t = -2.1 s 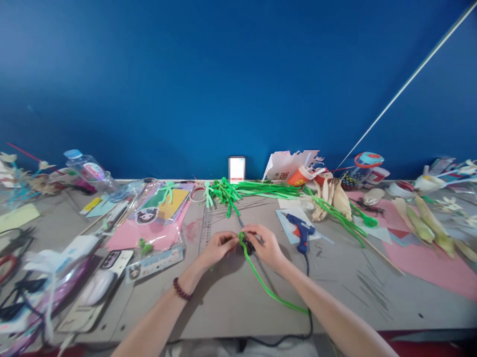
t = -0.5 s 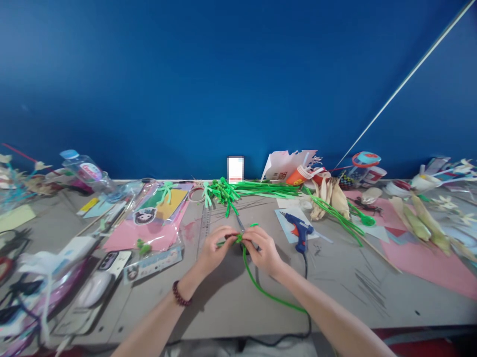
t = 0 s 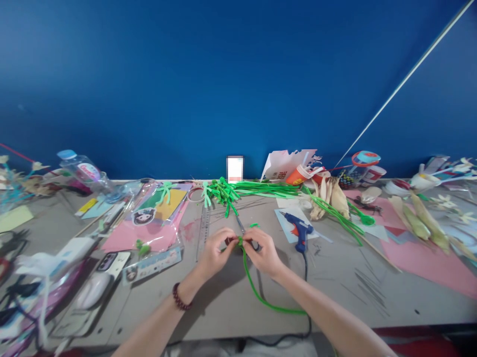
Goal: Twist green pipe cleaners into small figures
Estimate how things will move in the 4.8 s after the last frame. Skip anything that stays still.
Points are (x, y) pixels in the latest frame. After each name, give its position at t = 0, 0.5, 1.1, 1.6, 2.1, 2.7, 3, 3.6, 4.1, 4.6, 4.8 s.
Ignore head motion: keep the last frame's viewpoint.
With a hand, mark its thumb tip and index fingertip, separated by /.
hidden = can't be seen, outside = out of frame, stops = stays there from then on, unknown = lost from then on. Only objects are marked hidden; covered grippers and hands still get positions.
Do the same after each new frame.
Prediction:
right hand: (245, 242)/(243, 247) (244, 241)/(242, 241) (244, 239)/(241, 240) (247, 233)/(246, 231) (246, 239)/(240, 240) (247, 240)/(241, 241) (246, 241)/(241, 243) (244, 237)/(243, 235) (246, 237)/(245, 236) (247, 239)/(242, 239) (247, 239)/(241, 239)

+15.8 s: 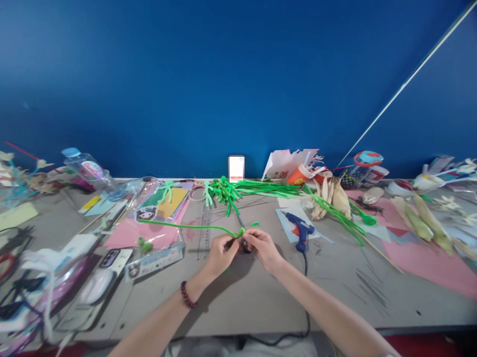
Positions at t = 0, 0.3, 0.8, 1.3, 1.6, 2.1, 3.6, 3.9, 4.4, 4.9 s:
twisted green pipe cleaner bundle with one long strand: (241, 234) (241, 234) (247, 233) (242, 244) (241, 244) (241, 243) (241, 244) (239, 244) (241, 238) (241, 238)
left hand: (241, 240)/(239, 250) (243, 239)/(241, 249) (223, 227)/(227, 222) (240, 235)/(238, 242) (240, 236)/(238, 243) (239, 236)/(236, 242) (241, 237)/(239, 240) (240, 238)/(238, 242) (240, 235)/(238, 236) (239, 236)/(237, 236)
right hand: (244, 235)/(244, 236) (244, 235)/(244, 237) (252, 227)/(252, 231) (241, 237)/(243, 242) (242, 238)/(243, 242) (243, 238)/(242, 241) stops

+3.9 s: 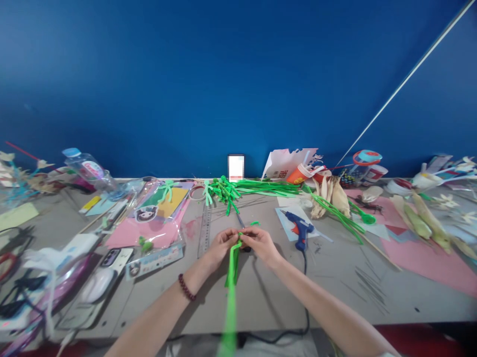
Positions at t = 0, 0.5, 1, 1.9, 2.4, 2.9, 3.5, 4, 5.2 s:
twisted green pipe cleaner bundle with one long strand: (238, 243) (241, 237) stops

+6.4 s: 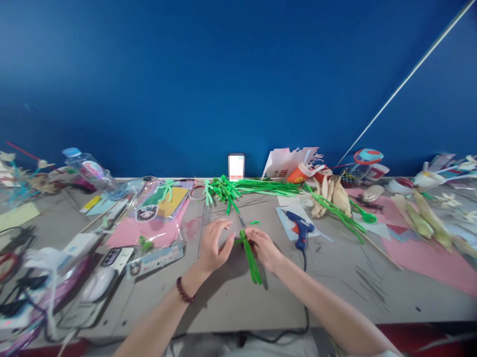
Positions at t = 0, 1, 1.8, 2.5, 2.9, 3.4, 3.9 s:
left hand: (232, 235)/(233, 225) (244, 244)/(240, 248) (245, 240)/(236, 248) (238, 232)/(238, 234) (238, 231)/(237, 237) (239, 234)/(235, 237) (240, 234)/(238, 233)

